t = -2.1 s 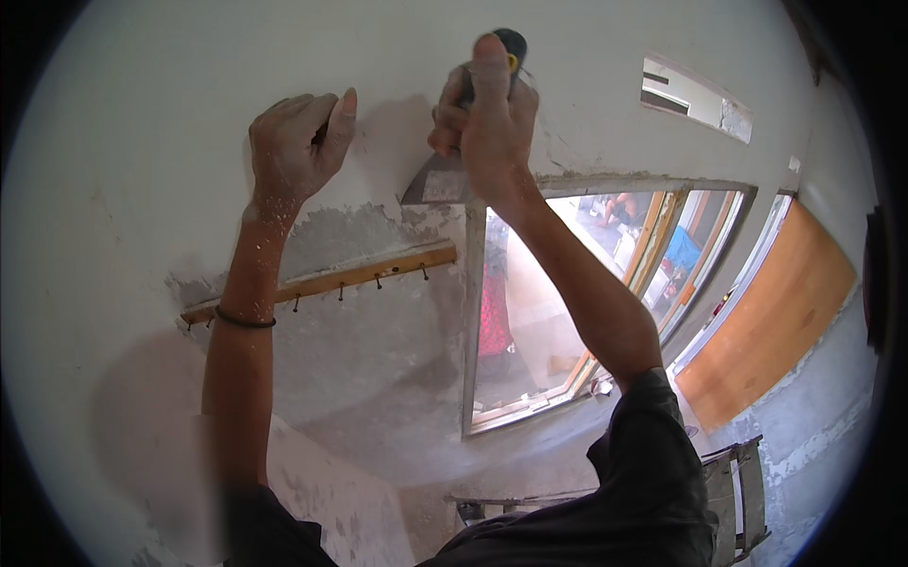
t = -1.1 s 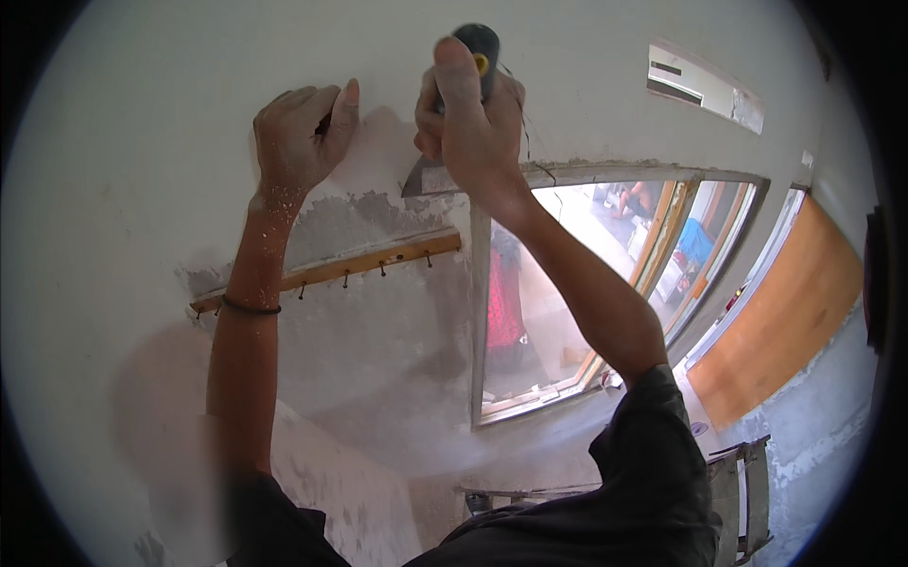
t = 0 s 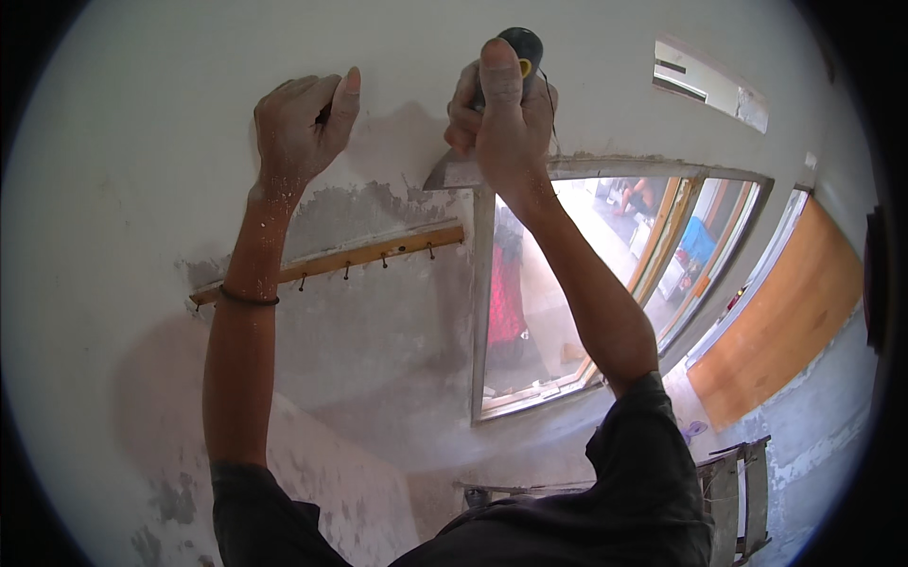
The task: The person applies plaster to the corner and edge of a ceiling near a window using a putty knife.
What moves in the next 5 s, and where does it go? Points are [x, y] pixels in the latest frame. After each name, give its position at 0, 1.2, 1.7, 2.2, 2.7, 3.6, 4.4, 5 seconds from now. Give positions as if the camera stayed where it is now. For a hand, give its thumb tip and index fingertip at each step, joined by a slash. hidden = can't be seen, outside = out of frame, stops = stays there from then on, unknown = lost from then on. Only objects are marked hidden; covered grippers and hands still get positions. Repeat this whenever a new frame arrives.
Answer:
putty knife with black and yellow handle: [480, 120] [490, 124] [492, 129] [449, 130] [441, 129] [389, 87] [383, 88] [400, 93]
left hand: [356, 79]/[323, 120] [351, 76]/[318, 120] [351, 77]/[318, 122] [354, 77]/[320, 119] [354, 77]/[322, 119] [319, 71]/[308, 114] [283, 75]/[308, 116] [280, 79]/[302, 119]
right hand: [524, 33]/[483, 106] [542, 31]/[499, 106] [540, 32]/[499, 95] [463, 43]/[447, 111] [457, 37]/[447, 111] outside/[408, 53] outside/[407, 50] outside/[386, 71]

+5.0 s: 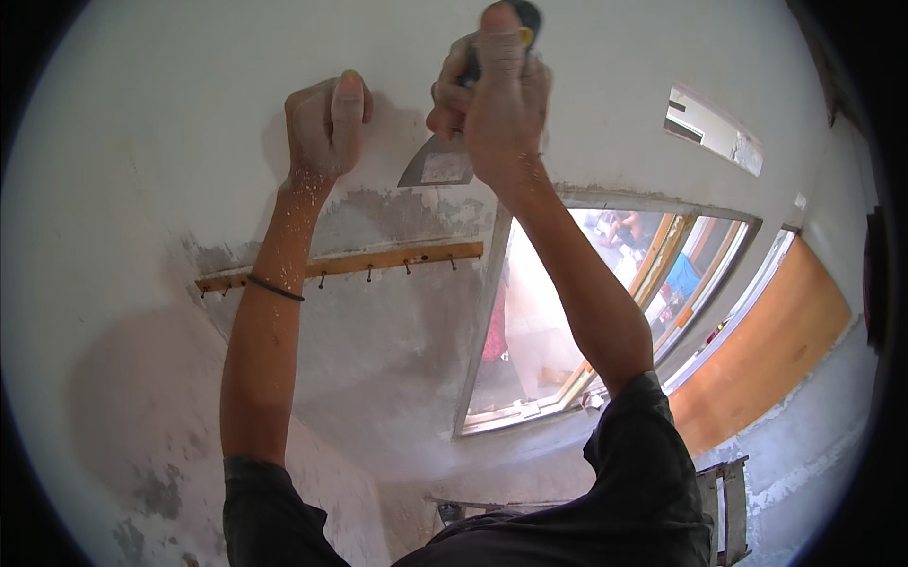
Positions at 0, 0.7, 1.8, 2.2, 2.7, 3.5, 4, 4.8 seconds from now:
putty knife with black and yellow handle: [465, 109] [404, 332] [310, 249] [314, 258] [333, 265] [426, 304] [420, 297] [410, 289]
left hand: [346, 71]/[352, 115] [280, 306]/[351, 327] [303, 258]/[288, 284] [310, 257]/[296, 303] [329, 269]/[307, 299] [426, 318]/[448, 347] [416, 310]/[432, 335] [401, 304]/[425, 328]
right hand: [471, 15]/[452, 86] [344, 412]/[372, 360] [318, 263]/[273, 266] [322, 268]/[263, 275] [348, 274]/[285, 289] [445, 330]/[421, 326] [435, 318]/[410, 324] [424, 303]/[404, 319]

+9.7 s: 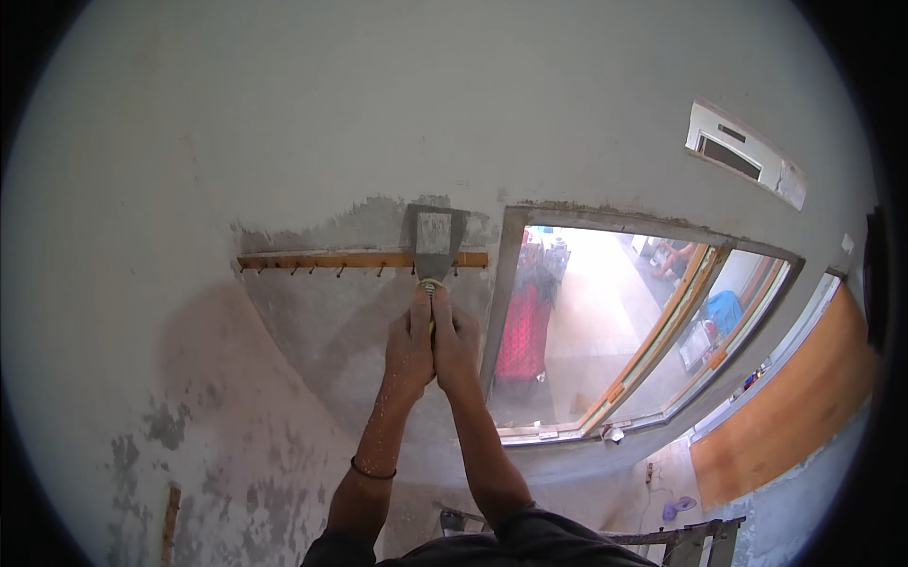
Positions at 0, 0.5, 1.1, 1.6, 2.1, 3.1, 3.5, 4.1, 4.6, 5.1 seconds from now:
putty knife with black and yellow handle: [431, 283] [428, 272] [428, 274] [425, 288] [427, 280] [466, 321] [472, 291] [477, 311] stops
left hand: [421, 296]/[442, 327] [419, 289]/[441, 320] [419, 291]/[441, 320] [416, 291]/[440, 318] [416, 285]/[440, 318] [460, 335]/[481, 352] [465, 297]/[485, 344] [473, 322]/[473, 325] [479, 322]/[484, 332] [478, 315]/[485, 330]
right hand: [440, 295]/[427, 324] [440, 284]/[424, 314] [440, 287]/[425, 319] [436, 287]/[420, 316] [438, 282]/[423, 312] [477, 327]/[452, 340] [486, 290]/[450, 304] [491, 347]/[479, 308] [493, 334]/[478, 318] [494, 321]/[471, 333]

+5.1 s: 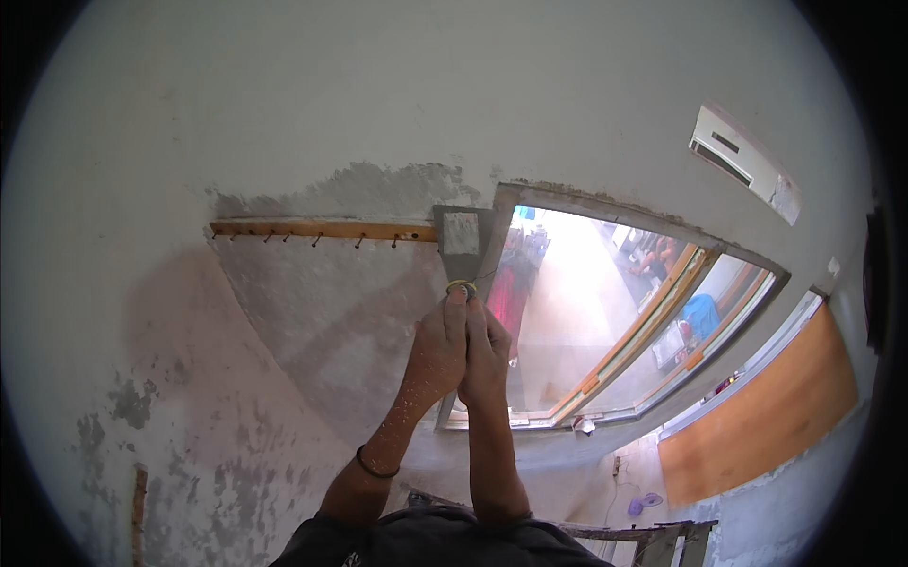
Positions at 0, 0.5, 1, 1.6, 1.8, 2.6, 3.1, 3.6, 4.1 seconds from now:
putty knife with black and yellow handle: [461, 285] [460, 285] [456, 275] [462, 281] [461, 273] [463, 284] [461, 281] [467, 295] [484, 365]
left hand: [459, 296]/[464, 312] [463, 309]/[458, 295] [453, 288]/[460, 298] [461, 292]/[465, 303] [464, 293]/[464, 288] [468, 302]/[462, 305] [469, 306]/[461, 293] [472, 312]/[470, 312] [486, 374]/[485, 375]
right hand: [475, 303]/[450, 314] [472, 299]/[448, 313] [466, 292]/[444, 310] [473, 296]/[449, 305] [472, 290]/[450, 309] [477, 296]/[454, 322] [470, 298]/[452, 320] [479, 309]/[459, 326] [495, 372]/[476, 393]

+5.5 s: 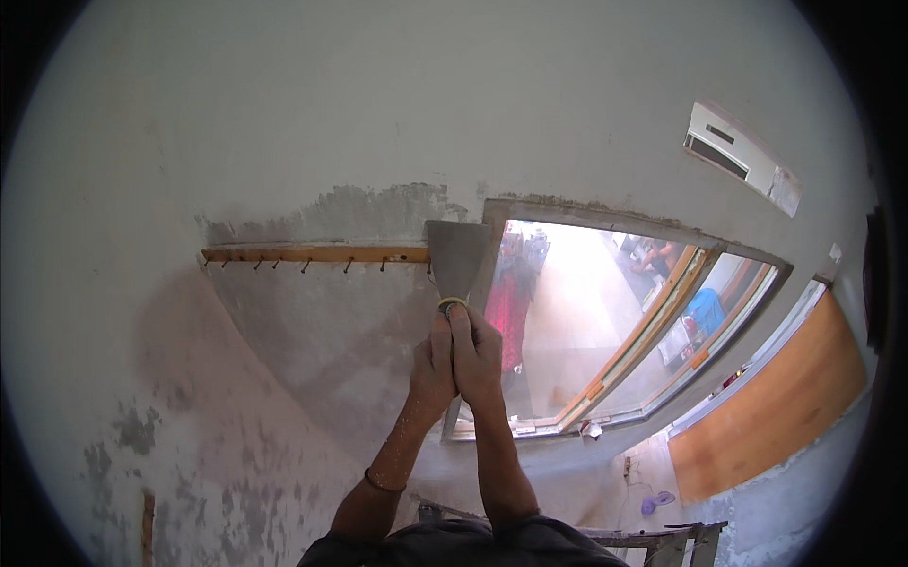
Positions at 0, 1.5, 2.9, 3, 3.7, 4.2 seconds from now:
putty knife with black and yellow handle: [453, 301] [455, 285] [457, 272] [456, 273] [450, 279] [442, 256]
left hand: [458, 338]/[458, 339] [465, 354]/[440, 303] [441, 293]/[456, 304] [441, 292]/[458, 306] [443, 301]/[452, 304] [427, 278]/[435, 291]
right hand: [455, 309]/[442, 316] [461, 290]/[446, 306] [458, 273]/[445, 297] [458, 273]/[444, 297] [454, 281]/[442, 304] [446, 260]/[426, 288]

